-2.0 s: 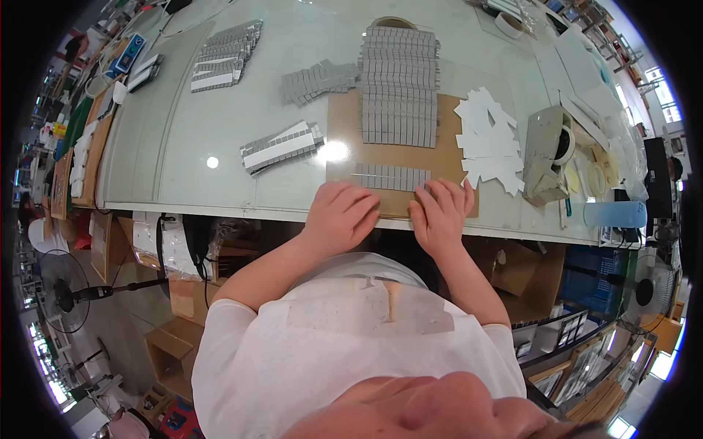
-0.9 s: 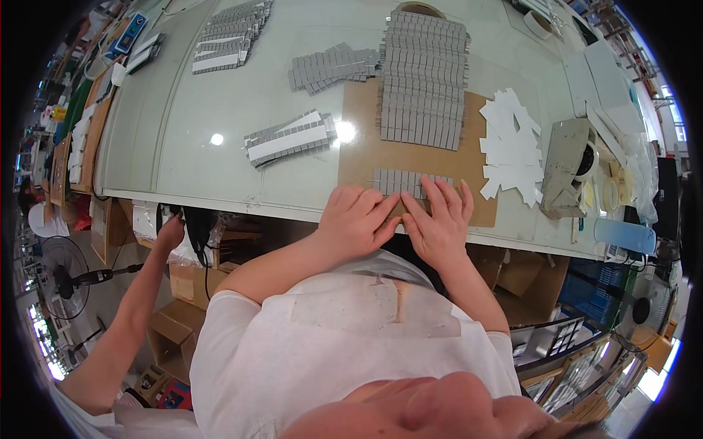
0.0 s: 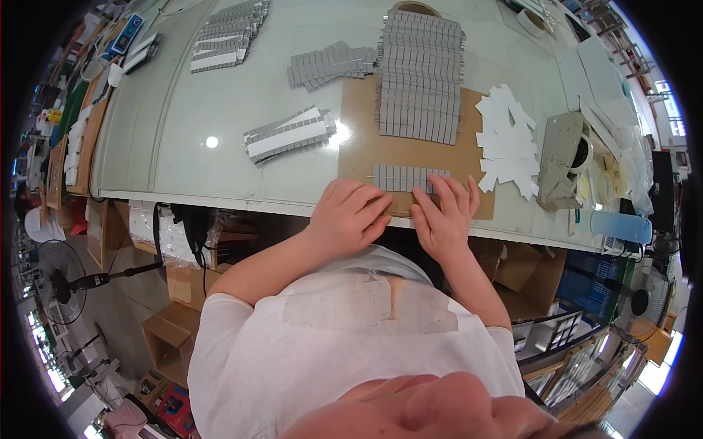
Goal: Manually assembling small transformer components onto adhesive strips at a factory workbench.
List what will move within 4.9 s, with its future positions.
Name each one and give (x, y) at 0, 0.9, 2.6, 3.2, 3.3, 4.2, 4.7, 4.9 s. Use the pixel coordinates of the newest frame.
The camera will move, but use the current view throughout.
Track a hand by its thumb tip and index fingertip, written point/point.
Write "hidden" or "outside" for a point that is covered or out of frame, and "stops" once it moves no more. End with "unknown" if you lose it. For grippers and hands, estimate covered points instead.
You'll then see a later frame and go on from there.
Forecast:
left hand: (384, 217)/(389, 198) (396, 217)/(400, 194) (407, 218)/(410, 199) (422, 225)/(431, 198) (422, 225)/(431, 198) (420, 226)/(428, 199) (425, 237)/(437, 198) (425, 237)/(436, 199)
right hand: (415, 207)/(417, 190) (411, 208)/(413, 191) (442, 212)/(447, 193) (437, 212)/(440, 193) unknown

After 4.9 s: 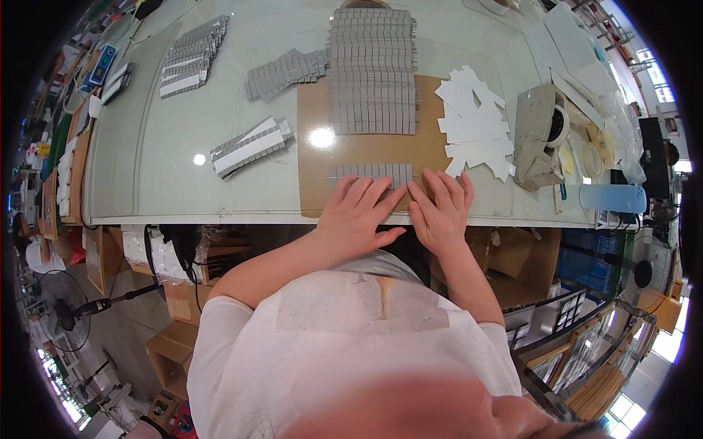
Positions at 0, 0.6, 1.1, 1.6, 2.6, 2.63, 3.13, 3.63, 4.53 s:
white paper strip: hidden (458, 173) (458, 181) (450, 176) (380, 177) (376, 176) (373, 173) (370, 174) (365, 176)
left hand: (397, 231)/(403, 192) (342, 223)/(347, 208) (362, 223)/(366, 201) (389, 222)/(393, 192) (340, 218)/(340, 192) stops
right hand: (413, 203)/(414, 185) (440, 213)/(452, 189) (456, 205)/(456, 197) (449, 208)/(455, 203) (428, 170)/(427, 162) (423, 168)/(422, 160) (414, 170)/(415, 165) unknown

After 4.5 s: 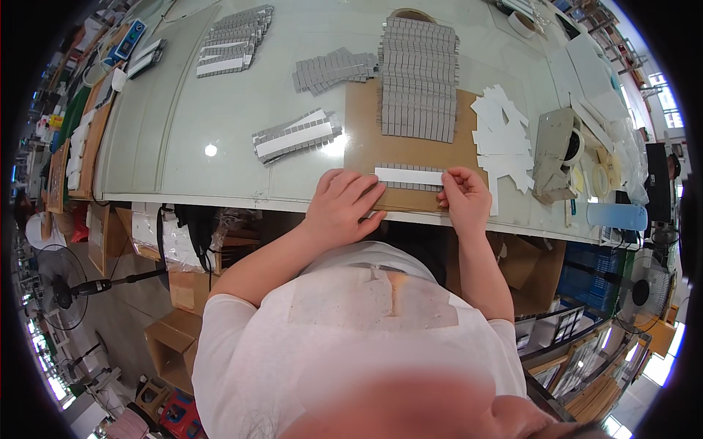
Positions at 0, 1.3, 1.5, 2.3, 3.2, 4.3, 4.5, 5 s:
left hand: (379, 213)/(382, 188) (378, 212)/(381, 188) (377, 208)/(380, 183) (391, 205)/(389, 185) (372, 212)/(378, 200) (389, 236)/(381, 230) (387, 220)/(382, 221) (404, 182)/(398, 167)
right hand: (444, 174)/(445, 171) (444, 194)/(449, 180) (444, 190)/(449, 176) (455, 180)/(465, 170) (558, 160)/(554, 153) (397, 239)/(403, 234) (418, 219)/(416, 211) (438, 185)/(443, 188)

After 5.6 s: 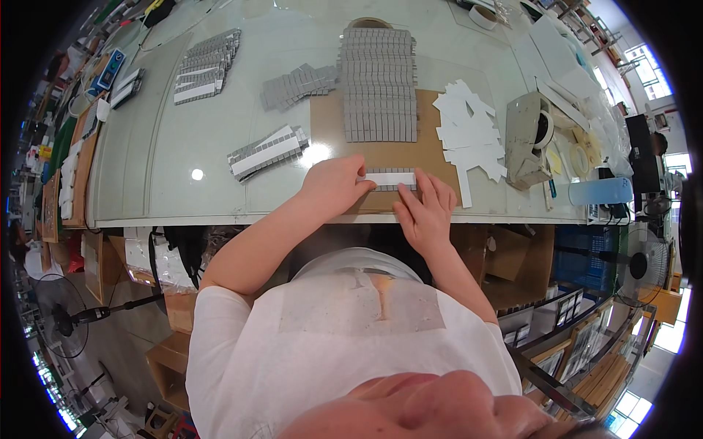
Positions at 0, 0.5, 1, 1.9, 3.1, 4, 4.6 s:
gray segmented component strip: (383, 179) (380, 178) (381, 179) (320, 196) (270, 155) stops
white paper strip: (384, 179) (380, 178) (379, 179) (320, 196) (270, 155) stops
gray segmented component strip: (381, 132) (381, 132) (381, 132) (381, 132) (382, 131) (381, 137) (314, 84)
left hand: (372, 188)/(356, 178) (335, 189)/(324, 180) (349, 225)/(351, 190) (302, 213)/(310, 217) (343, 195)/(333, 197) (348, 195)/(336, 200) (350, 198)/(338, 201)
right hand: (404, 200)/(408, 183) (410, 206)/(417, 184) (371, 210)/(373, 186) (377, 214)/(378, 188) (420, 148)/(421, 140) (416, 117)/(410, 112) (360, 74)/(353, 65)

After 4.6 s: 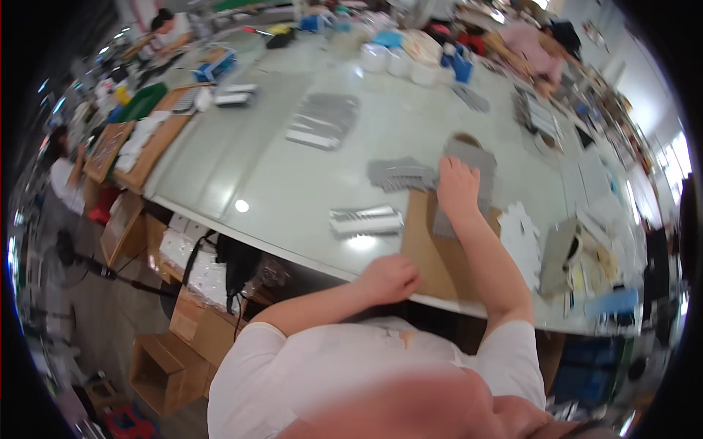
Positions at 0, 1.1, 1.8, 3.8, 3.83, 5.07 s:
gray segmented component strip: hidden (455, 230) (467, 264) (450, 272) stops
white paper strip: hidden hidden (505, 285) (458, 318) (458, 318) (451, 321)
left hand: (418, 279)/(408, 279) (412, 276)/(401, 278) (432, 293)/(438, 275) (451, 305)/(464, 287) (450, 305)/(464, 286) (446, 305)/(455, 286)
right hand: (450, 179)/(447, 170) (485, 242)/(484, 238) (487, 307)/(499, 291) (470, 299)/(474, 294) (469, 299)/(473, 293) (463, 300)/(465, 296)

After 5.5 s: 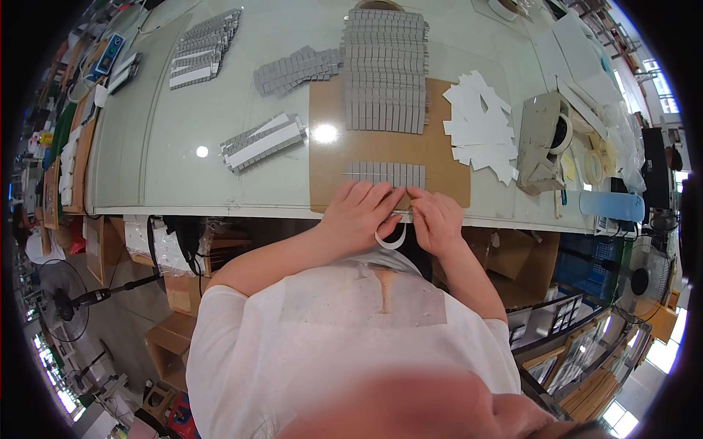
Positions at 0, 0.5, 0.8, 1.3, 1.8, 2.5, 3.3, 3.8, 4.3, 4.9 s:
white paper strip: (379, 244) (365, 241) (359, 242) (357, 249) (359, 247) (356, 250) (365, 243) (378, 231) stops
left hand: (393, 218)/(401, 192) (359, 220)/(360, 195) (355, 221)/(357, 192) (362, 220)/(362, 190) (364, 222)/(368, 190) (354, 222)/(359, 197) (367, 224)/(374, 192) (354, 215)/(360, 194) (370, 217)/(374, 190) (372, 221)/(382, 189)

